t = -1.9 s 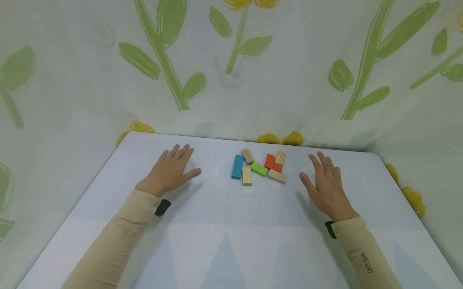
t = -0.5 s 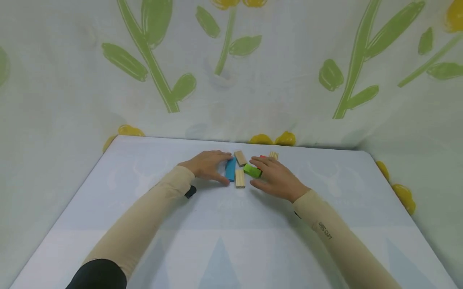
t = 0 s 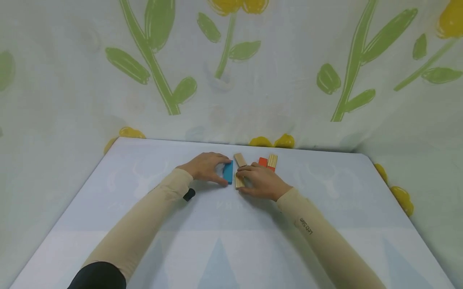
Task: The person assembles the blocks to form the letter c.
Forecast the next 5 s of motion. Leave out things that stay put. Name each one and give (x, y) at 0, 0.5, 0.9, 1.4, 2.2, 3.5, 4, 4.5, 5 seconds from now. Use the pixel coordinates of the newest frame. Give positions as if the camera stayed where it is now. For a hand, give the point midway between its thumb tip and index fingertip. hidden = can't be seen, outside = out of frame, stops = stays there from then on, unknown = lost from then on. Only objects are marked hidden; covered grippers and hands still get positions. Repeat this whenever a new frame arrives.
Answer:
blue block: (228, 173) (214, 175) (200, 180) (190, 185) stops
pale yellow wooden block: (239, 181) (240, 181) (238, 182) (236, 181) (230, 183) (228, 182) (226, 180) (223, 176) (215, 170)
left hand: (229, 173) (214, 177) (198, 183) (189, 187) stops
right hand: (236, 184) (237, 185) (235, 185) (233, 185) (229, 186) (226, 183) (224, 182) (222, 178) (214, 172)

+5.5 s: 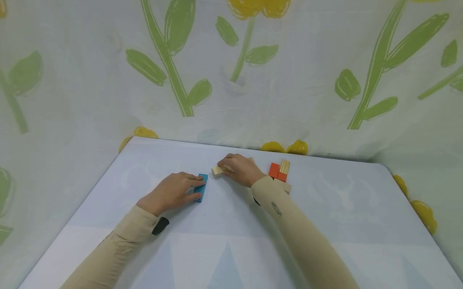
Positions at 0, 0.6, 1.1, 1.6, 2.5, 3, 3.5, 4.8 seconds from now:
right hand: (218, 171) (212, 170) (211, 170) (211, 170) (210, 169) (211, 166) (226, 162) (247, 162)

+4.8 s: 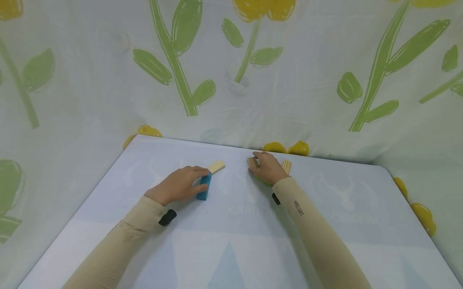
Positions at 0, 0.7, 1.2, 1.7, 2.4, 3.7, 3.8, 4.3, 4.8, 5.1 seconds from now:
tan wooden block: (253, 163) (252, 164) (252, 164) (251, 158) (246, 154) (232, 174) (231, 176) (230, 184) (222, 197) (217, 207)
right hand: (249, 161) (250, 162) (249, 161) (247, 157) (242, 153) (228, 173) (227, 176) (225, 185) (217, 198) (213, 207)

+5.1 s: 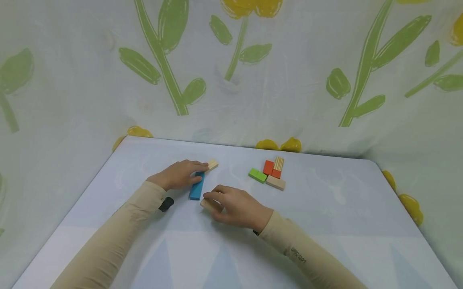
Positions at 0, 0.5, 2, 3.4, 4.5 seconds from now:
tan wooden block: (211, 206) (207, 215) (204, 215) (201, 211) (201, 210)
right hand: (206, 207) (203, 216) (204, 220) (199, 215) (201, 215)

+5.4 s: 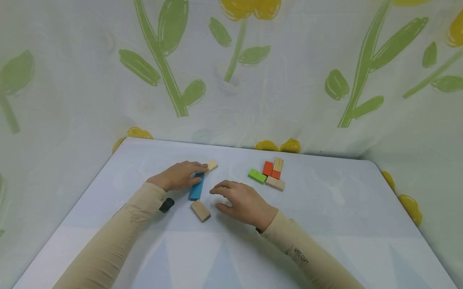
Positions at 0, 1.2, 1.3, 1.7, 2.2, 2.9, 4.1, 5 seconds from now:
right hand: (212, 201) (245, 179) (248, 178) (255, 176) (256, 174) (253, 173) (249, 179) (249, 176)

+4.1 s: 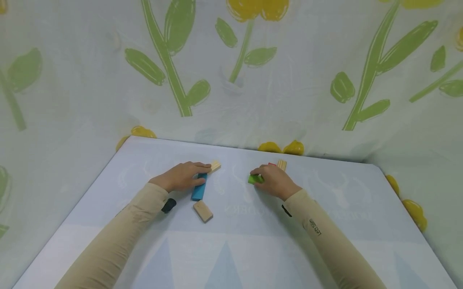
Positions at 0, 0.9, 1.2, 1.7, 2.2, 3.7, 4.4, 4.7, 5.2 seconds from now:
green block: (256, 179) (254, 176) (251, 172) (245, 168) (239, 164) (231, 163) stops
right hand: (252, 181) (252, 177) (247, 173) (241, 169) (235, 166) (227, 166) stops

